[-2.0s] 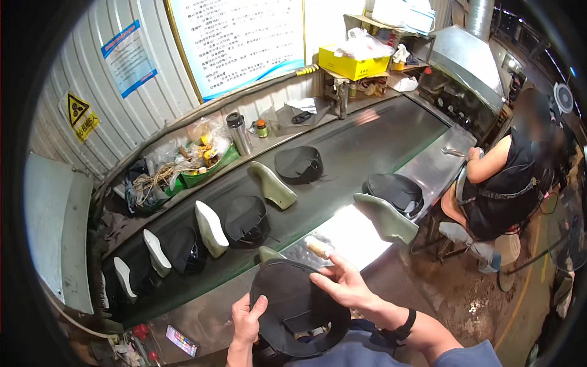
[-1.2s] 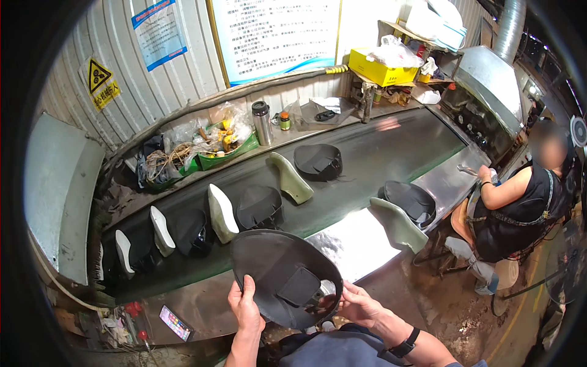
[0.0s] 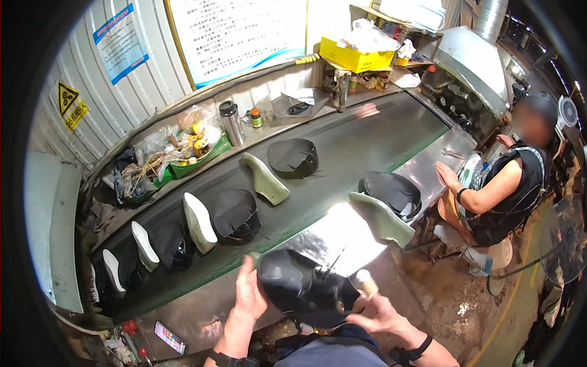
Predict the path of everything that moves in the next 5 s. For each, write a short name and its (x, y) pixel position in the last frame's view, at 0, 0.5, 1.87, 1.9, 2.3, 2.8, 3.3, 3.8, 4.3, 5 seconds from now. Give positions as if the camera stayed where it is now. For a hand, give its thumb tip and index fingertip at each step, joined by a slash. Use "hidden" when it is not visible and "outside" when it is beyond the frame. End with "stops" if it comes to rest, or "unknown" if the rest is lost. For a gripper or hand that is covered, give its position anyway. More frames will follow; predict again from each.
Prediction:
black shoe upper: (307, 287) (294, 286) (295, 274) (293, 274) (291, 288) (289, 290) (269, 308) outside hidden hidden
green shoe last with white insole: (259, 261) (259, 261) (259, 261) (259, 261) (259, 261) (294, 291) (262, 309) outside hidden hidden
left hand: (252, 264)/(271, 267) (241, 263)/(265, 262) (261, 274)/(263, 268) (260, 273)/(262, 267) (249, 264)/(265, 267) (259, 261)/(255, 267) (238, 281)/(232, 284) outside unknown
right hand: (352, 314)/(354, 289) (340, 325)/(338, 306) (345, 280)/(338, 272) (343, 283)/(335, 275) (333, 323)/(326, 318) (314, 319)/(318, 289) (306, 331)/(303, 289) outside outside unknown

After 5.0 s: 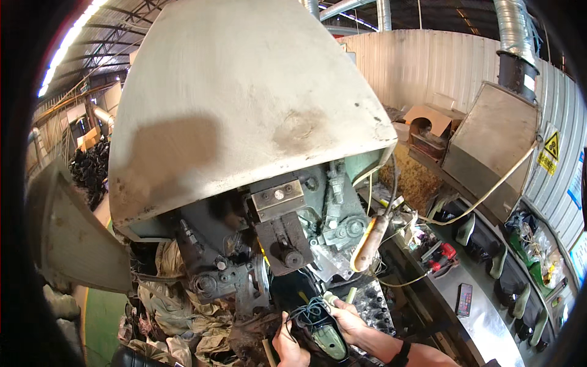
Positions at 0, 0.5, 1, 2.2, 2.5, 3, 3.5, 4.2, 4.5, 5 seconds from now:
black shoe upper: (305, 307) (304, 309) (306, 308) (306, 308) (305, 311) (307, 312) (307, 312) (296, 298) hidden hidden
left hand: (283, 317)/(294, 313) (282, 318)/(293, 317) (285, 319)/(297, 322) (287, 320)/(298, 313) (285, 318)/(297, 310) (283, 317)/(293, 313) (283, 318)/(296, 320) (272, 325)/(279, 322) outside/(343, 355) outside
right hand: (322, 307)/(321, 299) (323, 305)/(322, 296) (325, 305)/(322, 299) (329, 307)/(327, 302) (326, 306)/(326, 299) (324, 303)/(324, 298) (324, 304)/(322, 301) (334, 310)/(338, 302) (405, 325)/(388, 331) outside

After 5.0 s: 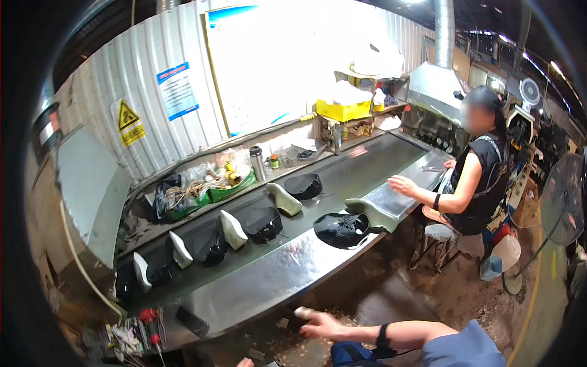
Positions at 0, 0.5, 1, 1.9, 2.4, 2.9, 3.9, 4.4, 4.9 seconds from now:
black shoe upper: (341, 229) (344, 229) (428, 256) (342, 215) (336, 237) (332, 240) (297, 266) (290, 275) outside
green shoe last with white insole: (372, 215) (372, 215) (367, 225) (288, 236) (288, 236) (288, 236) (307, 276) (301, 280) outside
left hand: outside/(251, 360) (350, 240)/(343, 237) (371, 220)/(367, 225) (308, 231)/(310, 227) (307, 241)/(313, 241) (302, 245)/(300, 257) (274, 260)/(271, 261) (270, 270)/(264, 277) (197, 365)/outside
right hand: (303, 324)/(299, 315) (374, 259)/(364, 250) (430, 287)/(438, 272) (372, 256)/(372, 256) (360, 275)/(357, 274) (368, 269)/(359, 270) (316, 300)/(320, 274) (321, 303)/(314, 277) (240, 358)/(231, 353)

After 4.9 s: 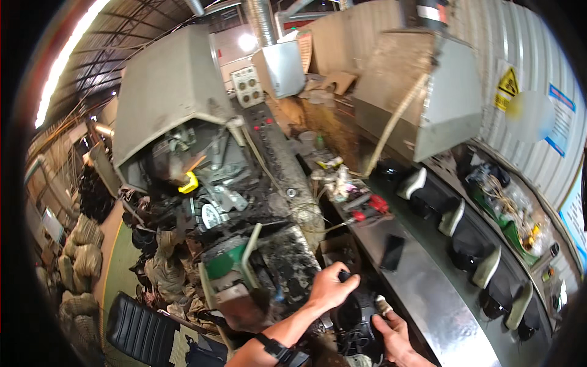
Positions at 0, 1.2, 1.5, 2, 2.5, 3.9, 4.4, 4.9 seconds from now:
black shoe upper: hidden hidden hidden hidden hidden (230, 269) (409, 352) (448, 364)
green shoe last with white insole: hidden hidden hidden hidden hidden (235, 280) (406, 361) outside
black shoe upper: (356, 321) (216, 235) (219, 236) (218, 239) (215, 232) (215, 232) hidden hidden
green shoe last with white insole: (358, 338) (217, 246) (220, 247) (218, 249) (214, 245) (214, 245) hidden hidden
left hand: (358, 277)/(348, 276) (209, 241)/(217, 242) (210, 241)/(217, 244) (211, 244)/(218, 252) (247, 313)/(243, 311) (236, 255)/(240, 247) (451, 342)/(446, 338) (483, 350)/(479, 352)
right hand: (375, 319)/(376, 307) (232, 229)/(236, 230) (235, 231)/(238, 233) (234, 228)/(234, 233) (252, 230)/(263, 230) (279, 283)/(278, 266) (450, 347)/(452, 340) outside/(475, 357)

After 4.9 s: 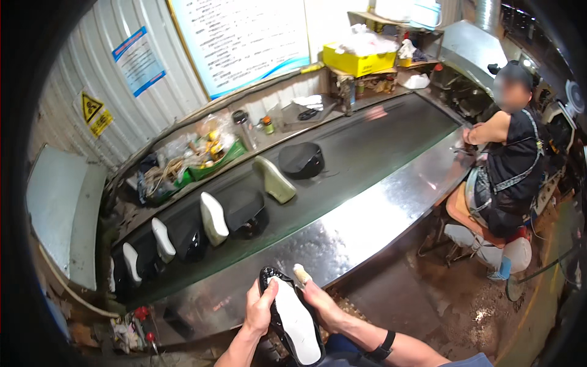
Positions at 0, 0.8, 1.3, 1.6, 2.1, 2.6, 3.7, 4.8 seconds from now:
black shoe upper: (289, 314) (294, 310) (296, 306) (301, 299) (383, 189) hidden hidden hidden
green shoe last with white insole: (295, 319) (292, 316) (295, 312) (301, 305) (384, 189) hidden hidden hidden
left hand: (275, 282)/(280, 283) (297, 300)/(302, 280) (303, 298)/(302, 279) (307, 280)/(308, 267) (244, 328)/(242, 325) outside outside unknown
right hand: (303, 286)/(294, 275) (324, 282)/(307, 274) (325, 280)/(313, 271) (318, 270)/(327, 257) (320, 278)/(323, 261) (252, 306)/(249, 300) outside/(230, 366) outside

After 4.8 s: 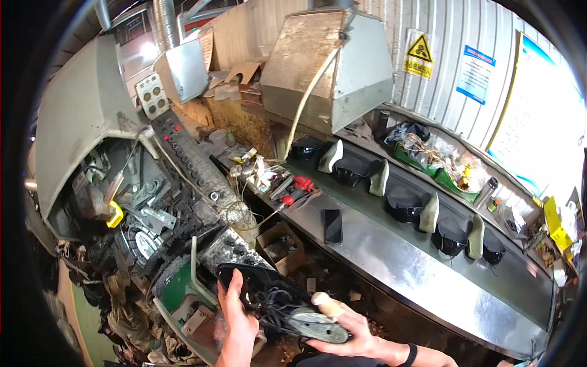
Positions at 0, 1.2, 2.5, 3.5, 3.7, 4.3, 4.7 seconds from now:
black shoe upper: (271, 298) (355, 305) (431, 286) (513, 322) stops
green shoe last with white insole: (298, 317) (382, 307) (440, 289) (512, 324) stops
black shoe upper: (493, 248) (493, 248) (493, 248) (489, 252) (498, 240) (488, 279) (479, 295)
green shoe last with white insole: (476, 237) (476, 237) (476, 237) (476, 237) (476, 237) (468, 271) (416, 285)
left hand: (228, 275)/(236, 267) (335, 287)/(326, 253) (407, 266)/(402, 276) (331, 296)/(326, 286) (306, 305)/(299, 298) (390, 285)/(392, 276) (411, 291)/(411, 286)
right hand: (317, 342)/(325, 304) (402, 331)/(397, 302) (455, 296)/(456, 291) (496, 262)/(499, 276) (493, 244)/(504, 246) (453, 299)/(474, 281) (468, 311)/(483, 308)

